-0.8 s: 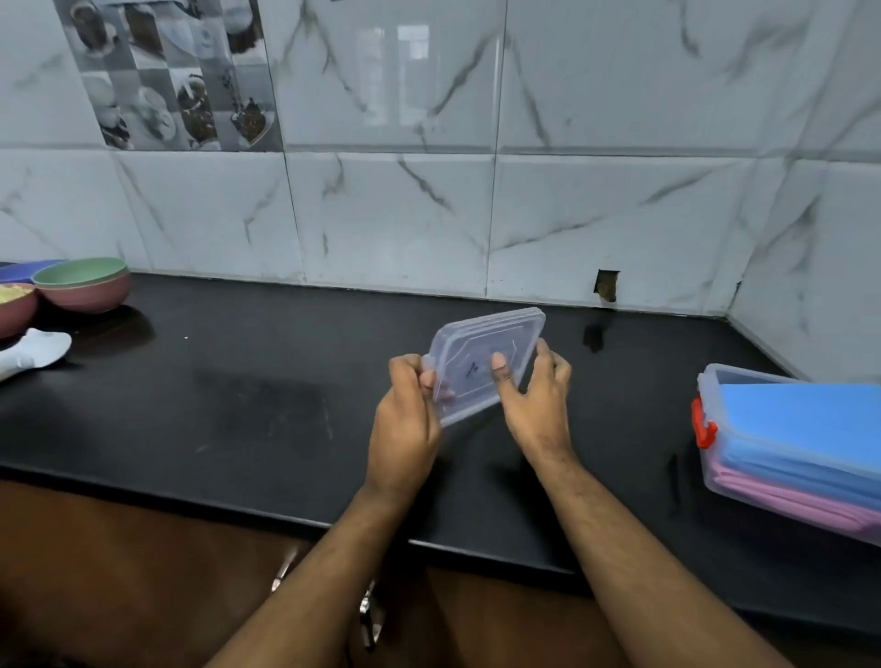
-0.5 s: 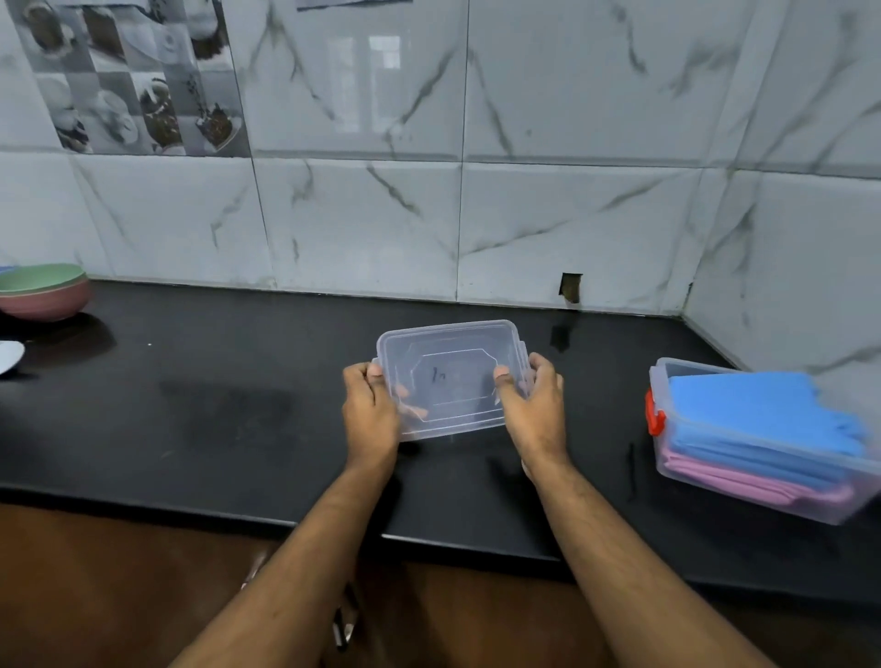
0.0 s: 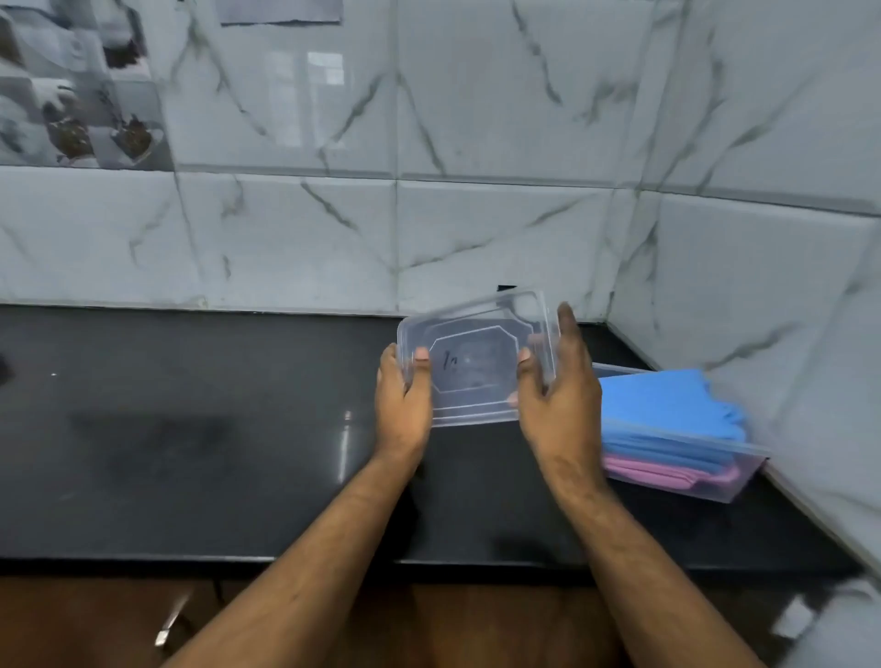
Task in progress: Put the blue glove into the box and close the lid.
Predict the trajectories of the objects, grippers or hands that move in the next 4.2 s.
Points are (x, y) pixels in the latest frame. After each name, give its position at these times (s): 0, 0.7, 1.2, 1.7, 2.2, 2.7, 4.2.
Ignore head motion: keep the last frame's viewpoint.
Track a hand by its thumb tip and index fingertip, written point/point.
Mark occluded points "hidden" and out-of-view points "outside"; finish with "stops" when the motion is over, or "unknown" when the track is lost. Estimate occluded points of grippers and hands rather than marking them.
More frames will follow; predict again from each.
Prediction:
clear plastic lid: (476, 358) (663, 384) (658, 397) (655, 401) (656, 401) (654, 402) (630, 391)
clear plastic box with red latches holding gloves: (663, 435) (663, 435) (663, 435) (659, 441) (658, 441) (654, 441) (630, 428)
left hand: (422, 345)/(418, 343) (607, 356)/(580, 358) (584, 383)/(568, 354) (584, 379)/(589, 381) (582, 375)/(578, 379) (576, 387)/(555, 370) (555, 379)/(559, 374)
right hand: (527, 349)/(567, 304) (724, 374)/(771, 356) (716, 397)/(740, 406) (743, 406)/(750, 405) (750, 390)/(748, 399) (752, 398)/(736, 428) (708, 391)/(714, 406)

